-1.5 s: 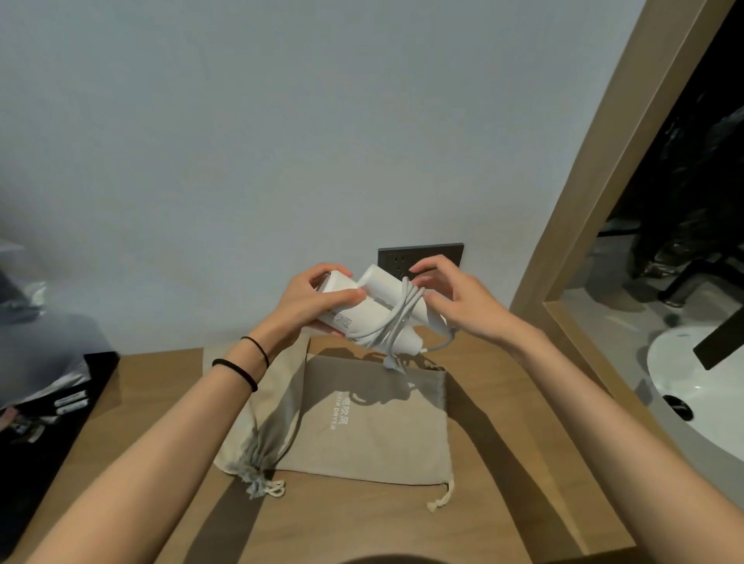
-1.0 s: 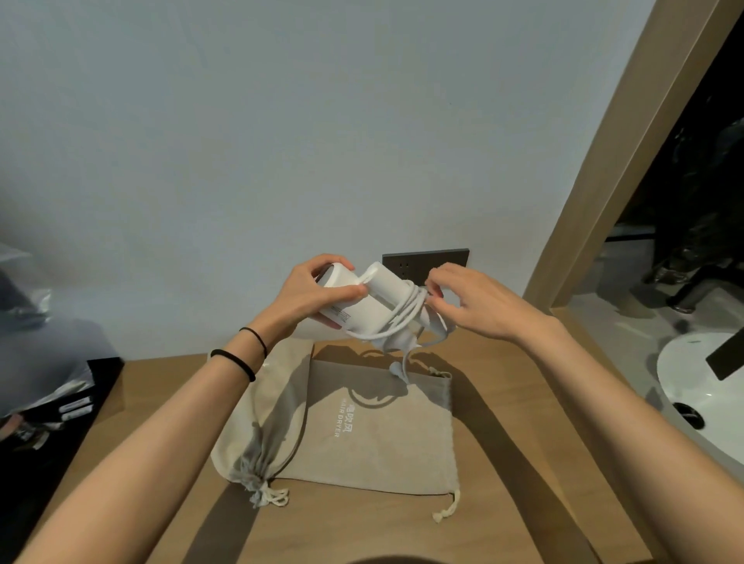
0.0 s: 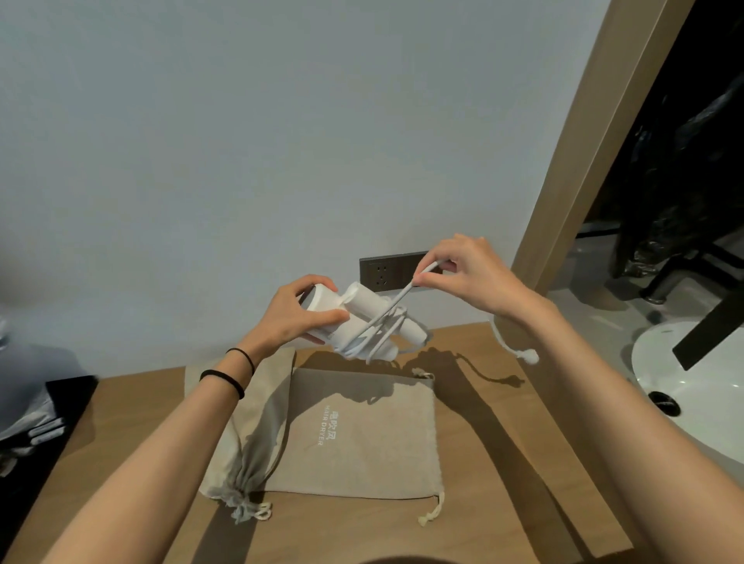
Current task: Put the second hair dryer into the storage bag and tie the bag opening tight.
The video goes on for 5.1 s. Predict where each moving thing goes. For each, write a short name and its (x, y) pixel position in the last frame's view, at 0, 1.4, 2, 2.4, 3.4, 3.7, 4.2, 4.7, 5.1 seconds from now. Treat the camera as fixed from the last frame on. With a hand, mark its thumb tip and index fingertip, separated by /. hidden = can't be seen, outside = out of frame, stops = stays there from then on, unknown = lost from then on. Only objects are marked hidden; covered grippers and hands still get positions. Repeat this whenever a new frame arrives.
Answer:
white folding hair dryer with cord: (364, 324) (349, 336) (378, 417) (375, 408) stops
left hand: (345, 313)/(336, 292) (326, 338)/(327, 344) (360, 404)/(353, 402) (349, 392)/(347, 385) (354, 366)/(372, 355) (371, 367)/(387, 361) (391, 374)/(395, 375) (390, 374)/(392, 379) (388, 379)/(393, 383)
right hand: (412, 278)/(415, 281) (379, 372)/(390, 382) (399, 384)/(403, 387) (384, 354)/(386, 360) (413, 385)/(415, 376) (426, 392)/(416, 392) (420, 395)/(416, 406) (432, 362)/(431, 372) (417, 348)/(410, 356)

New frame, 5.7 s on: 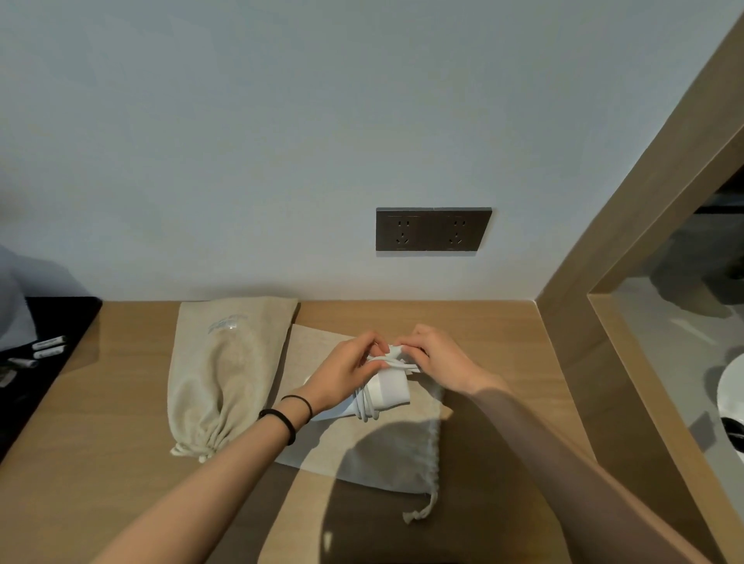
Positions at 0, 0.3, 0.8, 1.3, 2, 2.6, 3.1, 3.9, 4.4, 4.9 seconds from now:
white folding hair dryer with cord: (367, 390) (363, 386) (359, 389) (363, 386) (366, 389) (355, 387) (368, 383) (512, 409) (546, 442) (494, 496)
beige drawstring storage bag: (358, 416) (358, 416) (358, 416) (358, 416) (358, 416) (358, 416) (358, 416) (360, 398) (424, 385) (423, 379)
left hand: (385, 360)/(385, 355) (388, 354)/(386, 342) (389, 357)/(388, 366) (383, 353)/(394, 354) (368, 359)/(369, 332) (325, 369)/(323, 378) (346, 358)/(341, 350) (448, 461)/(430, 423) (456, 422)/(453, 426) (477, 411)/(467, 413)
right hand: (405, 346)/(396, 350) (402, 340)/(395, 348) (393, 378)/(394, 374) (428, 366)/(407, 354) (444, 355)/(431, 347) (364, 426)/(346, 350) (382, 418)/(372, 347) (501, 457)/(548, 381) (541, 496)/(587, 413) (504, 548)/(520, 451)

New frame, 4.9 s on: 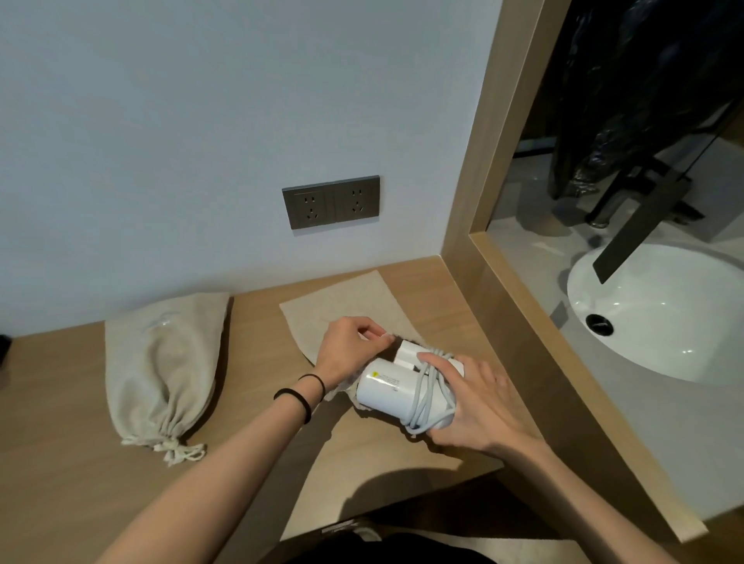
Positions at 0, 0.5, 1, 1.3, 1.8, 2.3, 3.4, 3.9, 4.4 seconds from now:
white folding hair dryer with cord: (414, 391) (404, 379) (380, 373) (369, 389) (364, 393) (345, 393) (340, 363) hidden hidden
beige drawstring storage bag: (348, 322) (330, 336) (326, 331) (319, 334) (322, 341) (313, 342) (316, 334) (313, 288) (355, 251)
left hand: (393, 333)/(386, 339) (399, 343)/(398, 347) (373, 357)/(373, 359) (347, 382)/(353, 366) (330, 419)/(322, 380) (324, 424)/(312, 379) (287, 366)/(291, 366) (225, 203)/(238, 209) (285, 217)/(299, 220)
right hand: (427, 426)/(427, 351) (395, 406)/(423, 340) (358, 393)/(389, 359) (352, 403)/(367, 362) (388, 400)/(386, 402) (365, 367)/(359, 369) (395, 324)/(390, 328) (404, 185)/(394, 186) (437, 196)/(433, 194)

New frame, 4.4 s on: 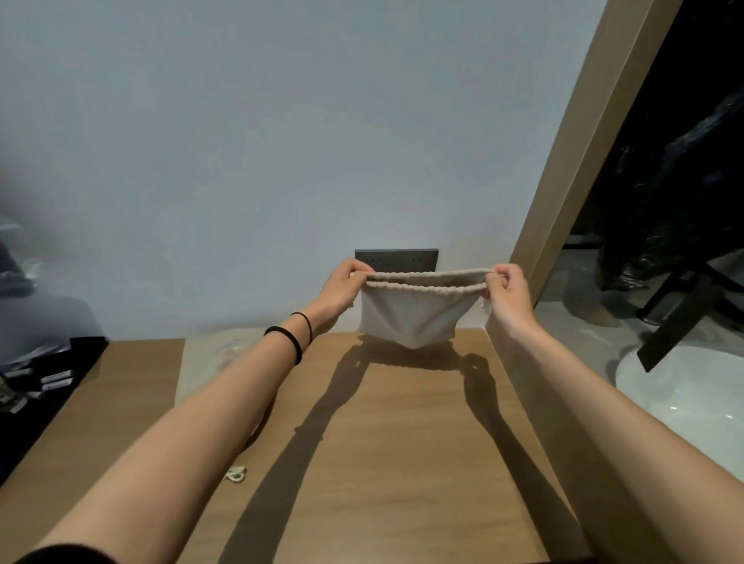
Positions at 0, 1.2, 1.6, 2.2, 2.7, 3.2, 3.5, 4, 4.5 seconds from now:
beige drawstring storage bag: (416, 308) (428, 400) (437, 373) (437, 371) (438, 369) (441, 373) (443, 372) stops
left hand: (361, 272)/(372, 277) (394, 453)/(410, 436) (397, 424)/(416, 402) (390, 428)/(384, 429) (350, 402)/(348, 406) (380, 413)/(381, 388) (453, 446)/(468, 411) (484, 445)/(477, 449) (444, 429)/(433, 441)
right hand: (490, 272)/(486, 270) (441, 445)/(423, 412) (448, 423)/(434, 386) (390, 418)/(382, 413) (393, 415)/(394, 415) (467, 440)/(473, 424) (484, 455)/(479, 462) (518, 455)/(514, 479) (537, 470)/(538, 493)

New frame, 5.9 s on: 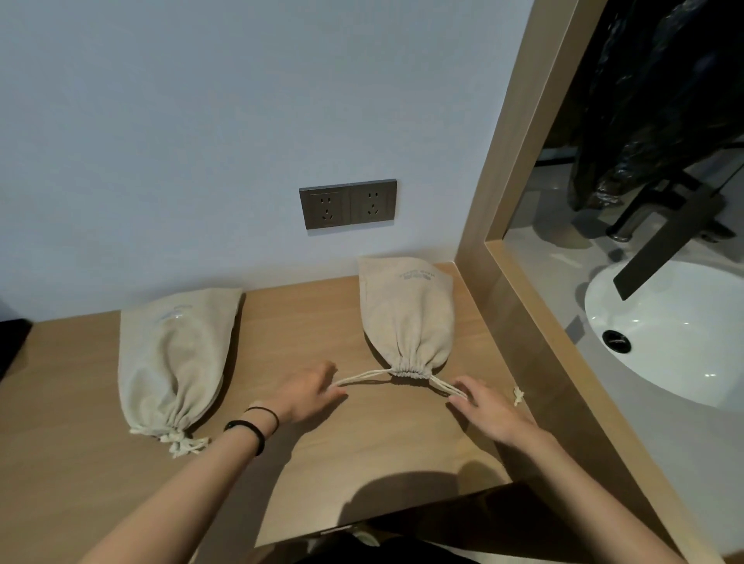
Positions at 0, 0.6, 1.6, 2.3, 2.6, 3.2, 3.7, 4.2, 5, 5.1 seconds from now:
left hand: (345, 387)/(334, 376) (386, 370)/(368, 387) (368, 345)/(385, 354) (415, 329)/(417, 346) (397, 355)/(422, 359) (398, 367)/(392, 376) (414, 303)/(427, 301) (423, 348)/(429, 345) (410, 346)/(408, 348) (412, 345)/(411, 348)
right hand: (450, 396)/(446, 392) (443, 381)/(446, 395) (448, 355)/(438, 353) (393, 373)/(388, 392) (412, 369)/(405, 394) (416, 358)/(412, 357) (434, 359)/(427, 358) (433, 353)/(426, 345) (463, 329)/(449, 334) (488, 312)/(476, 311)

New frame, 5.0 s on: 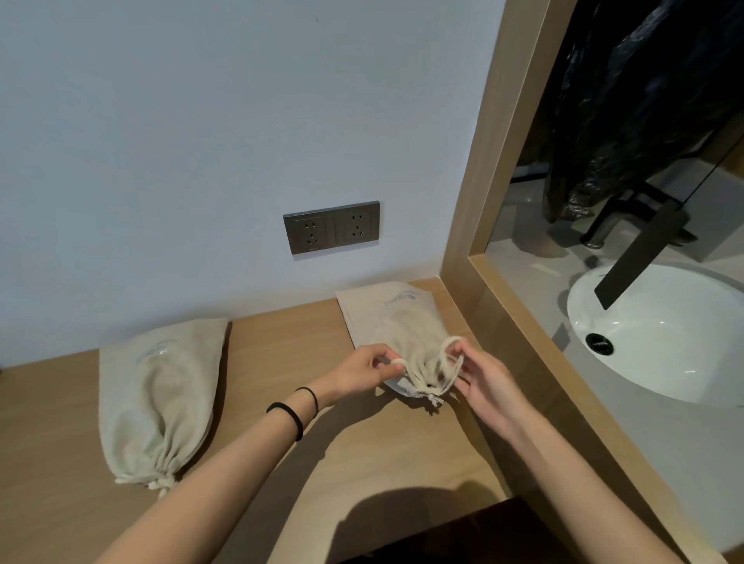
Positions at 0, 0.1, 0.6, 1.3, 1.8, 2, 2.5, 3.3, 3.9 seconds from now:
left hand: (405, 366)/(402, 368) (407, 365)/(405, 368) (411, 402)/(420, 369) (424, 392)/(428, 375) (415, 390)/(409, 391) (419, 388)/(418, 395) (425, 376)/(415, 387) (399, 396)/(413, 380) (371, 364)/(378, 368)
right hand: (456, 346)/(442, 352) (478, 328)/(467, 327) (431, 424)/(454, 399) (448, 453)/(464, 425) (424, 412)/(419, 421) (423, 409)/(425, 422) (440, 399)/(433, 415) (420, 356)/(422, 381) (391, 384)/(384, 376)

